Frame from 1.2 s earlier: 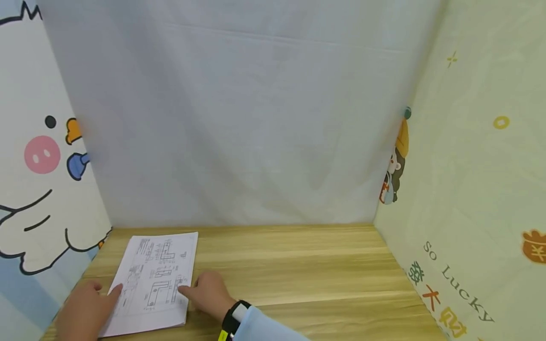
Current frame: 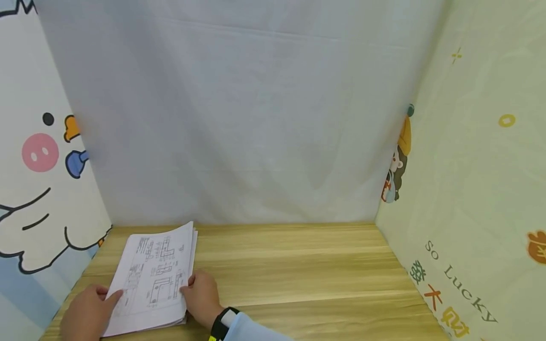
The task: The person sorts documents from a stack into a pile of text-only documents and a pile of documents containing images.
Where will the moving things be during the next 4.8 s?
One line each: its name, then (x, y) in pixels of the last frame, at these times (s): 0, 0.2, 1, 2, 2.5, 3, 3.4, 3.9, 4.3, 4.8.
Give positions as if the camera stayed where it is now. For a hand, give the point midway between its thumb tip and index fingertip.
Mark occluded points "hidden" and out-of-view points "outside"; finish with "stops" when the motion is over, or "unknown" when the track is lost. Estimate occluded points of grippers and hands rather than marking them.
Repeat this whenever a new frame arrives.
technical drawing document: (154, 278) (155, 278) (157, 279) (158, 265) (176, 262) (220, 261) (249, 260) (279, 266) (302, 267) (316, 266)
left hand: (121, 289) (119, 289) (122, 285) (126, 272) (152, 267) (196, 263) (223, 261) (252, 262) (274, 265) (289, 266)
right hand: (186, 280) (188, 278) (194, 276) (194, 271) (211, 269) (248, 271) (273, 272) (308, 271) (330, 270) (345, 268)

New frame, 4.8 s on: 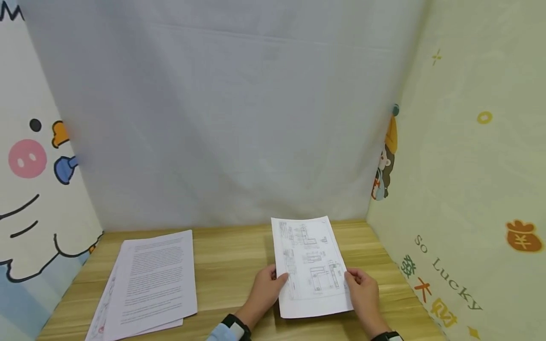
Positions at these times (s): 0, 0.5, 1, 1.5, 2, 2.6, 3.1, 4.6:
left hand: (284, 265) (289, 267) (286, 273) (284, 274) (282, 272) (230, 261) (152, 266) (120, 295)
right hand: (338, 265) (341, 265) (337, 270) (337, 277) (337, 275) (290, 268) (234, 276) (192, 283)

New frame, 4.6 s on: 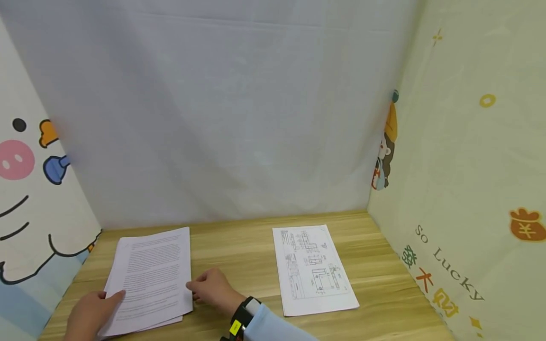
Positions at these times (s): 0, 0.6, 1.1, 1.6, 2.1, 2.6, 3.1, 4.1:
text-only document: (153, 278) (149, 275) (147, 270) (155, 266) (181, 264) (209, 262) (228, 263) (235, 271)
left hand: (120, 293) (117, 285) (117, 280) unknown
right hand: (190, 280) (190, 280) (186, 274) (194, 270) (215, 269) (239, 268) (259, 270) (263, 276)

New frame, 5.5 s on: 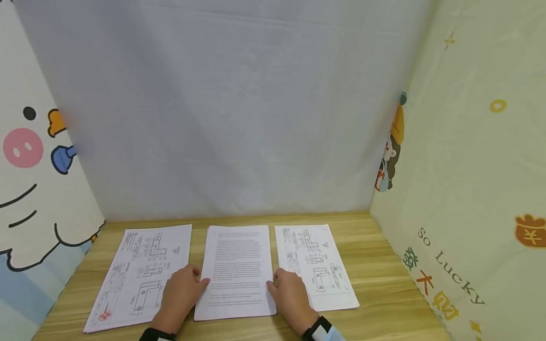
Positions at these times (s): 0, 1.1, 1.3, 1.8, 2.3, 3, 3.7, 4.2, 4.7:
technical drawing with red stamp: (143, 275) (143, 275) (143, 275) (143, 275) (152, 274) (154, 271) (152, 266) (140, 264) (154, 253)
left hand: (204, 271) (121, 271) (112, 276) (115, 286) (111, 284) (112, 277) (110, 274) (101, 271) (114, 263)
right hand: (267, 275) (197, 276) (190, 276) (183, 281) (183, 280) (184, 280) (184, 279) (183, 279) (186, 269)

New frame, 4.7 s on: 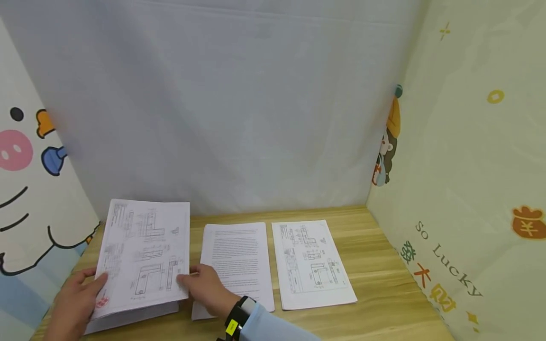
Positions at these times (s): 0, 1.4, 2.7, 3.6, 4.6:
technical drawing with red stamp: (143, 256) (248, 251) (308, 255) (310, 261) (311, 261)
left hand: (109, 264) (221, 256) (277, 262) (279, 265) (276, 261)
right hand: (182, 268) (272, 251) (333, 253) (333, 260) (332, 259)

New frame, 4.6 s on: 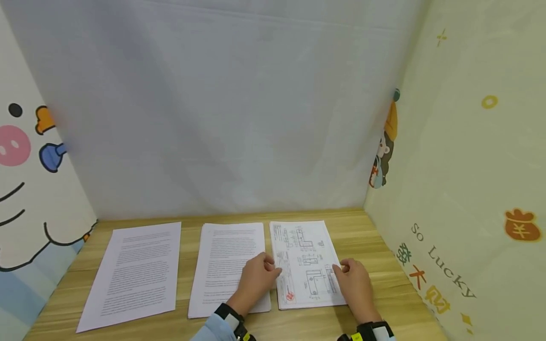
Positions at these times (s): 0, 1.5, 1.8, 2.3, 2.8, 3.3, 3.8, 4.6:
text-only document: (136, 272) (136, 272) (137, 272) (137, 271) (134, 262) (144, 254) (172, 253) (229, 257)
left hand: (272, 261) (91, 284) (96, 290) (103, 287) (99, 274) (112, 266) (143, 260) (200, 265)
right hand: (328, 259) (181, 270) (179, 271) (176, 274) (175, 272) (182, 262) (211, 255) (256, 264)

